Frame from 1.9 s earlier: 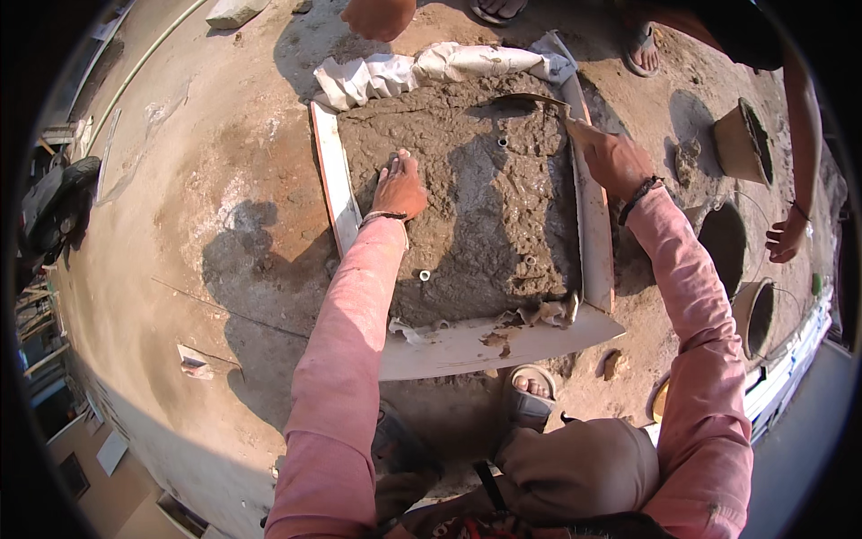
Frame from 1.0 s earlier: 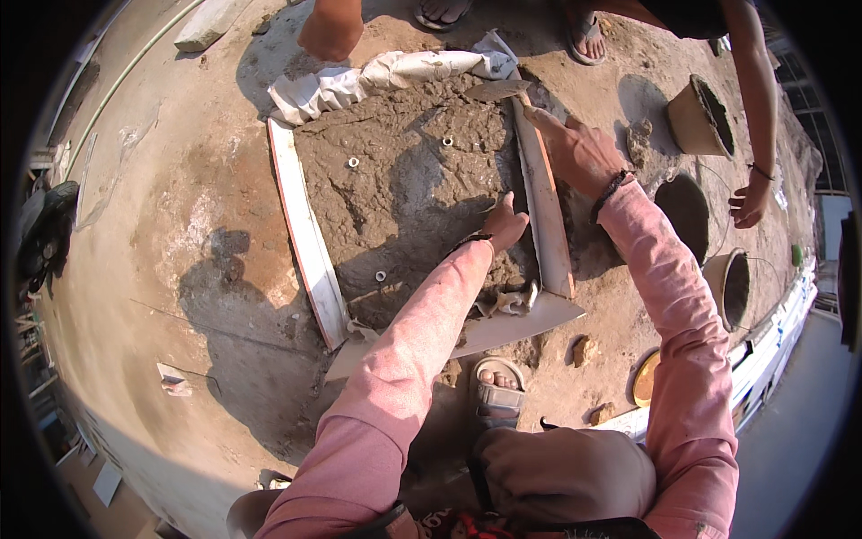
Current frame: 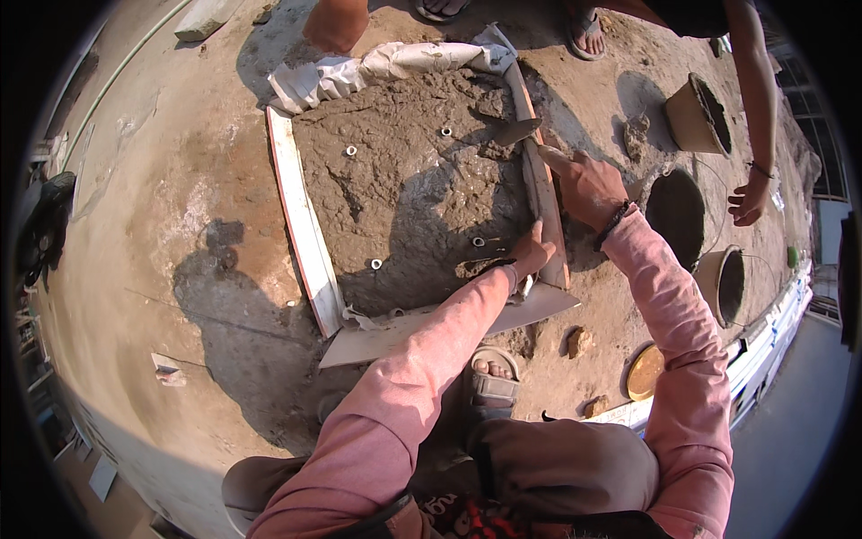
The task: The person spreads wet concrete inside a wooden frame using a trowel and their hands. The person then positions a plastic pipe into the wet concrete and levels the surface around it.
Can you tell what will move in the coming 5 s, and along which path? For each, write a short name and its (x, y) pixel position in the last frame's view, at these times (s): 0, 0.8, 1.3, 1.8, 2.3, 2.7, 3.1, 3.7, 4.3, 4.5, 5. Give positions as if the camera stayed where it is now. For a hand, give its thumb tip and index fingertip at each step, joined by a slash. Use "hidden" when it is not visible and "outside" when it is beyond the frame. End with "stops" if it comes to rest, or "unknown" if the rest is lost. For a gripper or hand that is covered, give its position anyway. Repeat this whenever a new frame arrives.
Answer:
metal trowel with wooden handle: (525, 133) (493, 103) (470, 80) (511, 138) (519, 180) (522, 172) (526, 157) (437, 180) (394, 193) (392, 188) (364, 198)
left hand: (552, 247)/(536, 220) (453, 164)/(453, 136) (459, 157)/(461, 131) (447, 152)/(453, 140) (449, 154)/(456, 136) (524, 255)/(521, 232) (557, 260)/(554, 233) (378, 521)/(393, 474) (336, 533)/(321, 494) (329, 535)/(311, 496) (312, 324)/(324, 300)
right hand: (567, 173)/(543, 147) (540, 157)/(520, 127) (525, 130)/(505, 105) (558, 184)/(540, 162) (579, 239)/(556, 207) (579, 225)/(560, 201) (577, 217)/(569, 191) (439, 233)/(446, 218) (453, 226)/(455, 200) (428, 218)/(436, 206) (381, 214)/(394, 211)

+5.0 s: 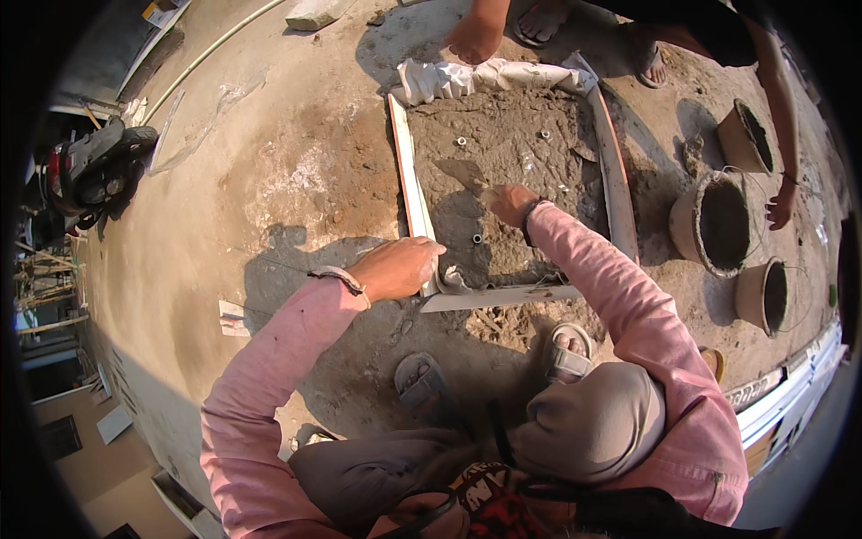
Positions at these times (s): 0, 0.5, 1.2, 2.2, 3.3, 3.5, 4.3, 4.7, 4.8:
metal trowel with wooden handle: (471, 181) (473, 185) (440, 164) (500, 189) (646, 231) (597, 152) (473, 117) (582, 110) (583, 113)
left hand: (427, 265)/(438, 250) (436, 247)/(433, 240) (426, 259)/(425, 239) (433, 262)/(434, 245) (480, 285)/(491, 275) (516, 325)/(519, 286) (499, 316)/(501, 287) (509, 314)/(510, 285) (512, 313)/(513, 285)
right hand: (487, 195)/(495, 198) (487, 217)/(488, 196) (456, 184)/(461, 180) (532, 228)/(533, 217) (672, 297)/(674, 267) (617, 201)/(618, 188) (489, 123)/(497, 131) (596, 123)/(597, 122) (601, 129)/(600, 129)

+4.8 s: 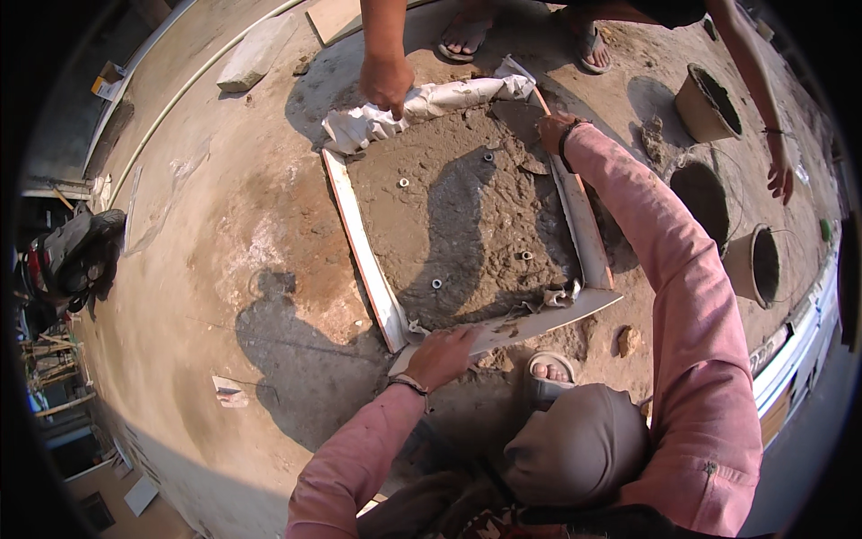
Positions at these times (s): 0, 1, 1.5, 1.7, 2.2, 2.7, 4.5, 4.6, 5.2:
metal trowel with wooden handle: (523, 123) (489, 176) (453, 182) (467, 197) (443, 190) (479, 132) (549, 223) (563, 213) (547, 213)
right hand: (544, 136)/(544, 136) (521, 207)/(518, 198) (474, 212)/(473, 207) (497, 223)/(494, 218) (476, 203)/(473, 194) (511, 142)/(503, 138) (574, 255)/(565, 231) (586, 239)/(580, 228) (583, 236)/(579, 223)

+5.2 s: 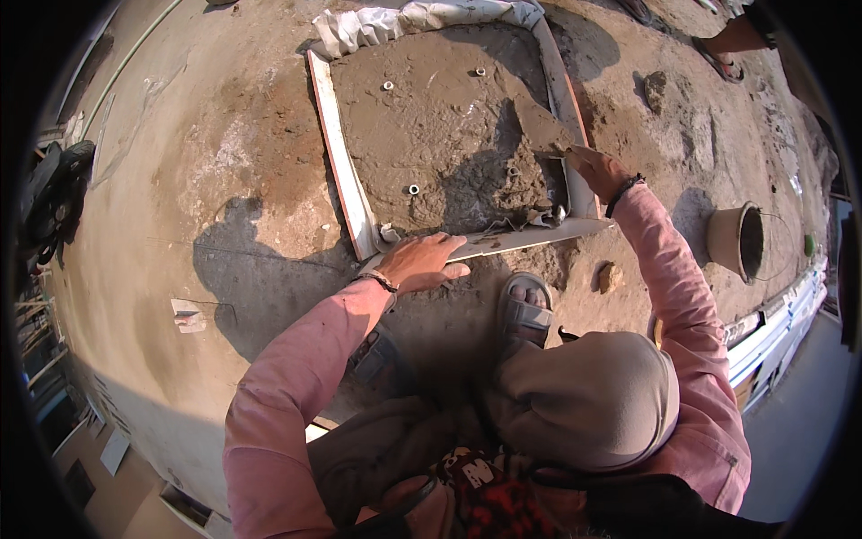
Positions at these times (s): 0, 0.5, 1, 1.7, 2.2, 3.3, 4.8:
metal trowel with wooden handle: (541, 132) (486, 174) (475, 149) (450, 201) (430, 230) (599, 152) (679, 206)
crumpled white paper liner: (543, 217) (543, 217) (543, 217) (543, 217) (543, 217) (543, 217) (549, 198)
left hand: (465, 271)/(459, 238) (465, 299)/(465, 248) (410, 500)/(384, 426) (399, 461)/(389, 388) (385, 239)/(388, 227) (462, 217)/(481, 196) (529, 193)/(533, 191)
right hand: (576, 161)/(573, 148) (544, 175)/(537, 163) (530, 156)/(524, 144) (513, 203)/(493, 187) (486, 238)/(468, 227) (652, 187)/(643, 171) (558, 225)/(562, 218)

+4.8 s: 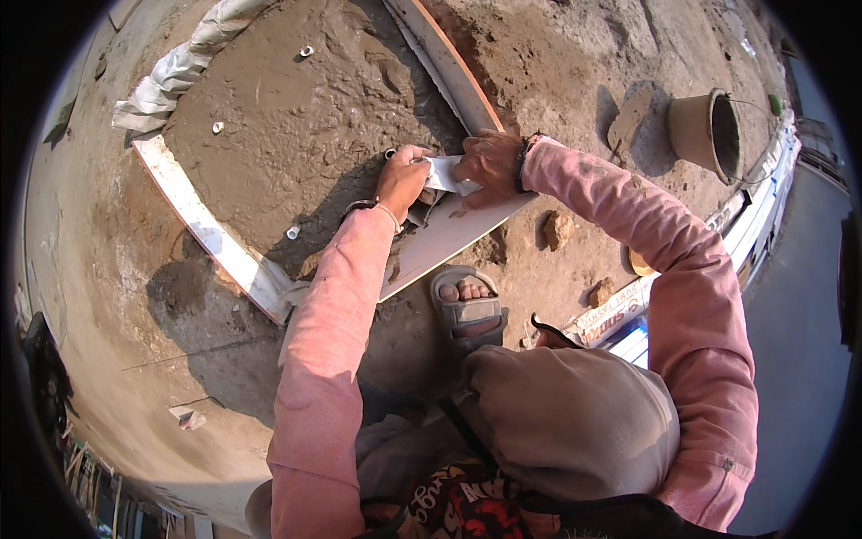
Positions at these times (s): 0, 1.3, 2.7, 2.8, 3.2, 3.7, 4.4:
crumpled white paper liner: (444, 175) (490, 188) (475, 175) (475, 174) (475, 157) (487, 162) (474, 144)
left hand: (427, 164)/(432, 157) (475, 207)/(475, 202) (456, 182)/(464, 179) (457, 185)/(463, 186) (468, 162)/(470, 168) (474, 170)/(475, 160) (476, 156)/(463, 146)
right hand: (471, 198)/(475, 183) (483, 159)/(478, 151) (494, 160)/(494, 152) (496, 155)/(494, 148) (495, 167)/(488, 152) (498, 182)/(491, 158) (490, 165)/(487, 136)

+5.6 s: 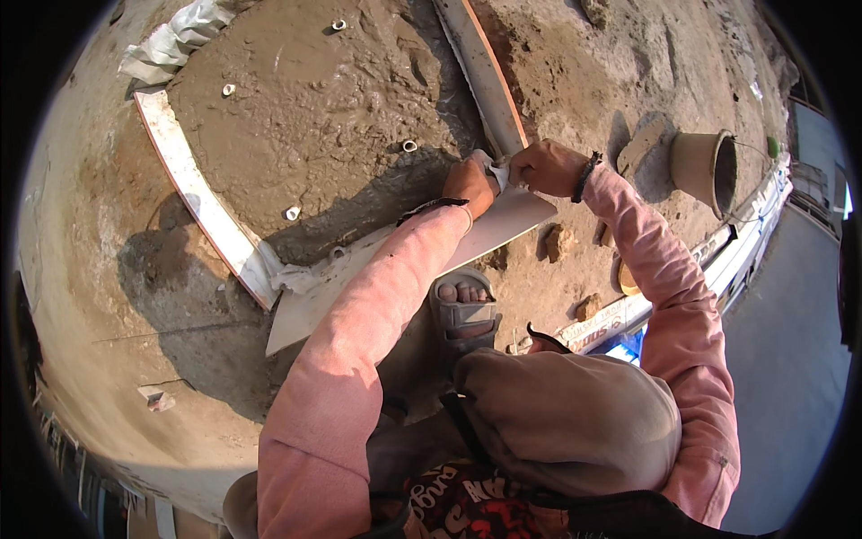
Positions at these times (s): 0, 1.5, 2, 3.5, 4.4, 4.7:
crumpled white paper liner: (493, 171) (462, 199) (451, 197) (473, 196) (511, 178) (515, 177)
left hand: (495, 177)/(489, 166) (514, 255)/(508, 210) (458, 254)/(468, 229) (445, 199)/(442, 168) (569, 238)/(571, 223) (563, 306)/(566, 280)
right hand: (523, 179)/(515, 176) (496, 198)/(492, 190) (484, 194)/(480, 185) (505, 184)/(495, 178) (557, 171)/(551, 175) (560, 195)/(558, 186)

